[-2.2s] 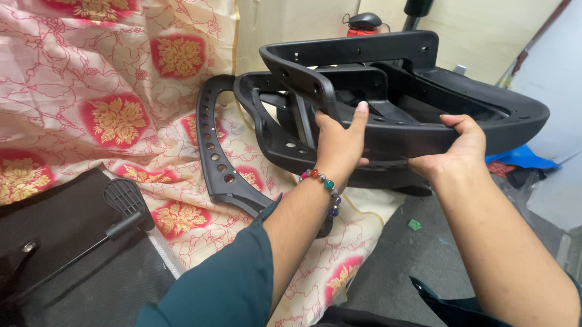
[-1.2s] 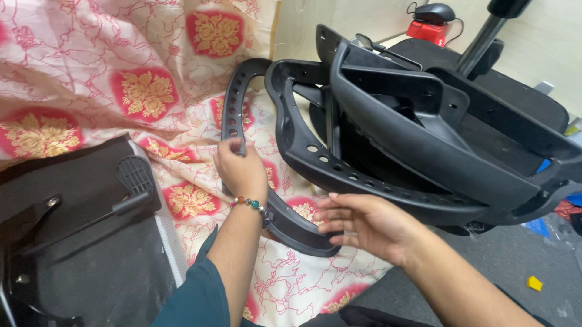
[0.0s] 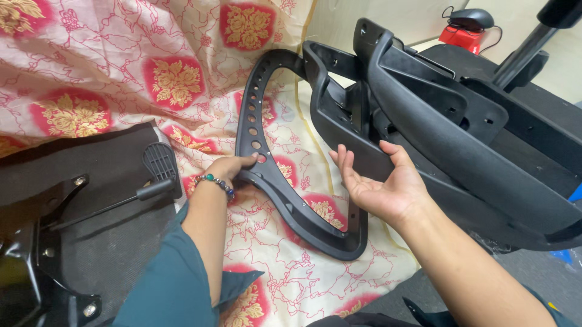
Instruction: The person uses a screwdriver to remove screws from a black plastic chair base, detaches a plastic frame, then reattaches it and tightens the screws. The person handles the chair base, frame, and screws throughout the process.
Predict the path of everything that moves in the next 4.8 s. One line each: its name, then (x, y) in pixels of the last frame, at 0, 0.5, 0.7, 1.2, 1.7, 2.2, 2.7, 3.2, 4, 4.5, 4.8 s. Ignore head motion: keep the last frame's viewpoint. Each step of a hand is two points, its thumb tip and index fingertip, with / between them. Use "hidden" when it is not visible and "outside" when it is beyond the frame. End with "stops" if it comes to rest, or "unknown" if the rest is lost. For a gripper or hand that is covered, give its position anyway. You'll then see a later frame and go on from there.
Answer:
black plastic armrest frame with holes and small screws: (259, 166) (235, 138) (223, 141) (212, 144) (176, 172) (193, 246) outside outside outside outside outside
black plastic armrest frame with row of holes: (423, 186) (447, 194) (447, 199) (419, 205) (422, 210) hidden hidden hidden hidden hidden hidden
left hand: (253, 161)/(253, 167) (231, 124)/(231, 124) (223, 114)/(223, 117) (217, 121)/(209, 121) (166, 148)/(169, 145) (127, 247)/(153, 224) outside outside outside outside outside
right hand: (383, 140)/(335, 156) (382, 137)/(336, 156) (378, 136)/(335, 156) (360, 153)/(329, 167) (351, 163)/(313, 187) (345, 218)/(312, 187) (254, 246)/(228, 223) (131, 248)/(112, 216) (28, 208)/(29, 185) outside (4, 216)/outside

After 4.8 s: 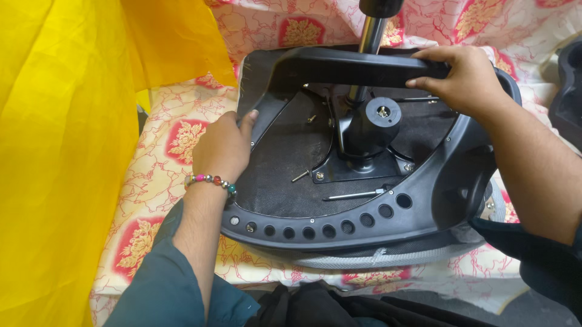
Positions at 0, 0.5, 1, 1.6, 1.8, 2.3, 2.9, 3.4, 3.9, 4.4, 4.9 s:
black plastic armrest frame with holes and small screws: (394, 211) (393, 243) (374, 263) (380, 260) (378, 259) (376, 266) (376, 269) (388, 262) (365, 262) stops
black-handled screwdriver: (375, 193) (375, 193) (371, 205) (352, 189) (335, 172) (329, 193) (357, 135) (323, 96) (301, 91) (293, 91) (292, 81)
left hand: (252, 114)/(237, 130) (264, 146)/(251, 160) (261, 156)/(253, 161) (276, 158)/(271, 135) (277, 149)/(273, 129) (309, 150)/(303, 96) (317, 168)/(319, 166) (290, 133)/(292, 121) (299, 148)/(301, 133) (301, 148)/(303, 134) (294, 135)/(296, 128)
right hand: (411, 86)/(416, 57) (423, 131)/(429, 124) (384, 215)/(385, 193) (370, 192)/(367, 175) (355, 174)/(355, 155) (334, 179)/(333, 169) (336, 169)/(329, 140) (320, 113)/(333, 90) (312, 112)/(325, 96) (313, 112)/(327, 94) (319, 112)/(315, 94)

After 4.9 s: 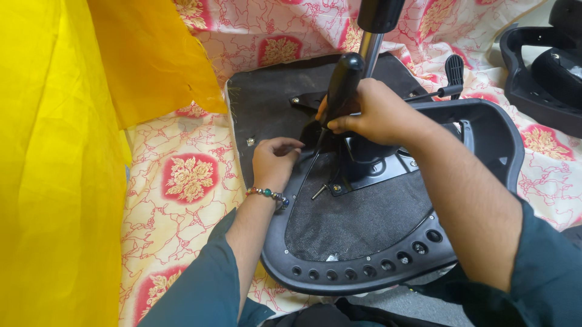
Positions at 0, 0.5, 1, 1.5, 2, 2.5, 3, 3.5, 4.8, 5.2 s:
black plastic armrest frame with holes and small screws: (412, 256) (407, 255) (407, 255) (407, 255) (407, 255) (407, 255) (407, 255) (407, 255) (407, 255) (434, 267)
black-handled screwdriver: (333, 104) (321, 110) (318, 102) (319, 95) (319, 108) (318, 106) (322, 99) (331, 106) (318, 113) (346, 122)
left hand: (297, 152)/(299, 145) (312, 107)/(308, 75) (326, 113)/(314, 78) (331, 114)/(313, 96) (326, 135)/(315, 118) (319, 132)/(321, 109) (326, 137)/(310, 120) (332, 139)/(322, 119) (326, 139)/(323, 122) (319, 151)/(309, 126)
right hand: (331, 127)/(324, 111) (323, 134)/(320, 119) (333, 109)/(330, 100) (306, 91)/(338, 78) (315, 88)/(311, 55) (328, 95)/(296, 59) (349, 54)/(325, 59) (357, 59)/(334, 69) (328, 111)/(331, 79) (348, 116)/(348, 84)

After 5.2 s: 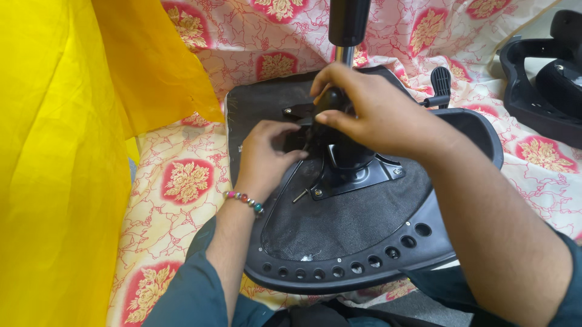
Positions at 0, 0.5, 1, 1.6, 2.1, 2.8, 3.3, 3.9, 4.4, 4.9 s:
black-handled screwdriver: (320, 125) (320, 125) (321, 127) (325, 129) (324, 130) (384, 170) (390, 173) (334, 137) (316, 128) (309, 130)
left hand: (306, 154)/(298, 130) (295, 176)/(295, 156) (294, 177)/(295, 158) (294, 176)/(296, 158) (296, 177)/(297, 159) (298, 177)/(300, 161) (299, 173)/(298, 162) stops
right hand: (321, 120)/(323, 92) (321, 103)/(332, 94) (312, 102)/(324, 80) (322, 110)/(326, 95) (320, 113)/(339, 97) (450, 154)/(433, 153) (448, 165)/(438, 160) (345, 136)/(362, 105) (323, 119)/(332, 92) (312, 119)/(320, 95)

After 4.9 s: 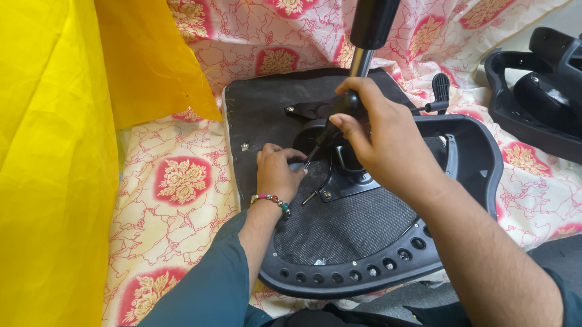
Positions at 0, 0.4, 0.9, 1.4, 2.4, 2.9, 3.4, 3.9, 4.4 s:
black plastic armrest frame with holes and small screws: (397, 262) (397, 263) (397, 264) (396, 264) (392, 264) (383, 267) (382, 264) (396, 253) (397, 260)
black-handled screwdriver: (331, 129) (320, 124) (325, 114) (315, 117) (323, 118) (323, 113) (322, 107) (314, 102) (357, 115)
right hand: (336, 118)/(344, 94) (309, 95)/(317, 101) (335, 94)/(327, 81) (306, 96)/(324, 77) (326, 97)/(328, 84) (318, 100)/(319, 90) (314, 113)/(315, 92) (292, 102)/(305, 66) (372, 91)/(382, 73)

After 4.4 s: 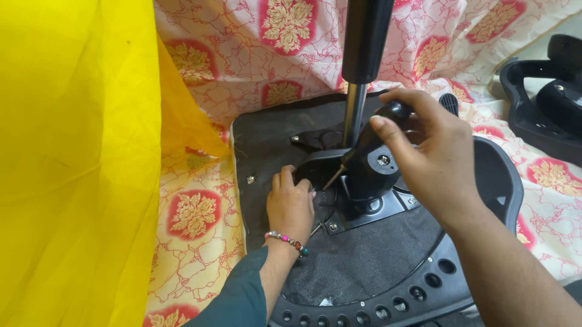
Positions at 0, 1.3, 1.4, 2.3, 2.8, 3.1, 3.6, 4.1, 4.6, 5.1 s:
black plastic armrest frame with holes and small screws: (426, 290) (413, 307) (412, 306) (408, 306) (412, 304) (411, 303) (414, 303) (419, 305) (438, 289) (436, 288)
black-handled screwdriver: (362, 145) (399, 208) (398, 209) (387, 211) (383, 215) (383, 216) (387, 217) (388, 221) (406, 189) (366, 171)
left hand: (312, 192)/(307, 190) (312, 196)/(310, 195) (312, 196)/(310, 195) (311, 197)/(310, 194) (317, 204)/(315, 199) (314, 204)/(312, 198) (305, 202)/(300, 190) (314, 206)/(313, 196) (313, 200)/(313, 190) (312, 200)/(313, 191)
right hand: (374, 121)/(383, 101) (454, 186)/(447, 187) (453, 186)/(446, 187) (403, 209)/(419, 189) (397, 219)/(405, 198) (396, 219)/(403, 198) (391, 214)/(394, 202) (409, 234)/(419, 208) (422, 191)/(446, 166) (360, 176)/(394, 139)

